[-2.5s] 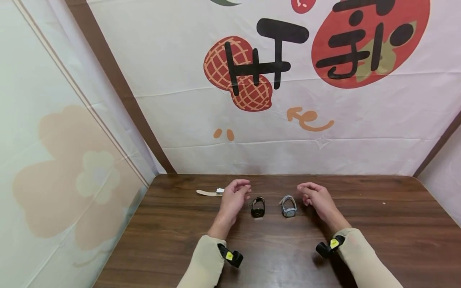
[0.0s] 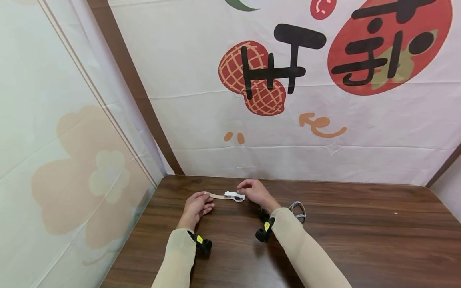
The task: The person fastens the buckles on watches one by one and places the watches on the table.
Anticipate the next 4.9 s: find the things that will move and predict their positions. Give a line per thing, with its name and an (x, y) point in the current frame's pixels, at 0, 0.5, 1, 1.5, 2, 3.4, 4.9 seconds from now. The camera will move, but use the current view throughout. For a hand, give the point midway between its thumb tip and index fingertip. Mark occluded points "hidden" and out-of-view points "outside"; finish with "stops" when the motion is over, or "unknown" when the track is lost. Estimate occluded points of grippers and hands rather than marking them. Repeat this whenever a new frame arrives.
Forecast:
white watch: (229, 196) (228, 196) (228, 196) (228, 195) (229, 197) (264, 200) (295, 217)
left hand: (199, 193) (200, 194) (200, 193) (199, 193) (194, 190) (223, 177) (257, 184)
right hand: (228, 190) (225, 193) (226, 194) (226, 192) (226, 185) (266, 180) (295, 189)

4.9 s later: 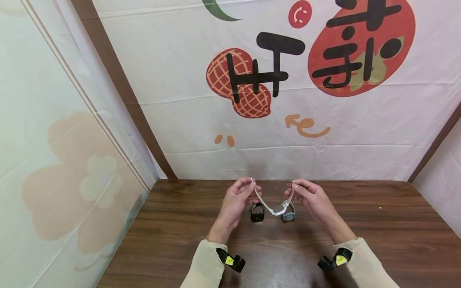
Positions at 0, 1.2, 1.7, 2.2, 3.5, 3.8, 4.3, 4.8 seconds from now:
left hand: (246, 183) (254, 185) (258, 188) (267, 193) (260, 189) (259, 190) (262, 193) (262, 193)
right hand: (281, 186) (279, 187) (275, 189) (274, 185) (263, 195) (262, 195) (266, 193) (266, 193)

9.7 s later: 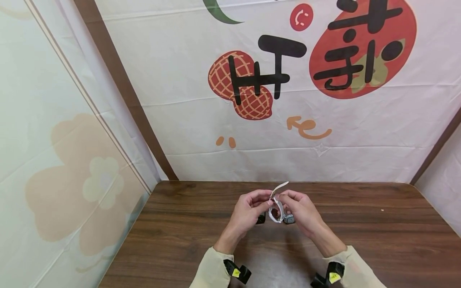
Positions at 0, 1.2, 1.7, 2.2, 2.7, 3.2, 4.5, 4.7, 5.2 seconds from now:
left hand: (264, 198) (265, 199) (266, 202) (261, 197) (261, 198) (258, 196) (255, 195) (254, 194) (252, 201)
right hand: (266, 199) (266, 199) (268, 200) (267, 198) (266, 198) (265, 201) (261, 203) stops

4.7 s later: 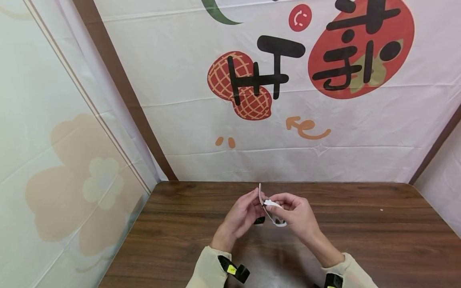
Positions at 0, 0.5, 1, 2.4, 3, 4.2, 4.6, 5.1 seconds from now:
left hand: (253, 194) (252, 201) (249, 205) (255, 200) (257, 201) (256, 199) (257, 200) (264, 201)

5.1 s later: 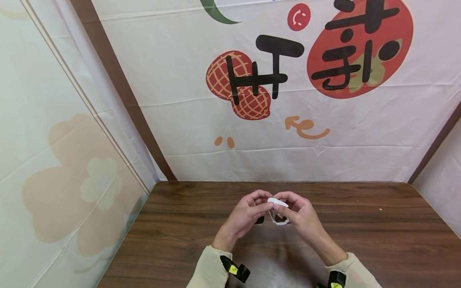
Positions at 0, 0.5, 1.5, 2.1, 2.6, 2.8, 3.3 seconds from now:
white watch: (278, 210) (284, 208) (306, 204) (317, 208) stops
left hand: (263, 201) (270, 203) (292, 196) (303, 201) (301, 205) stops
right hand: (264, 203) (273, 200) (299, 197) (309, 201) stops

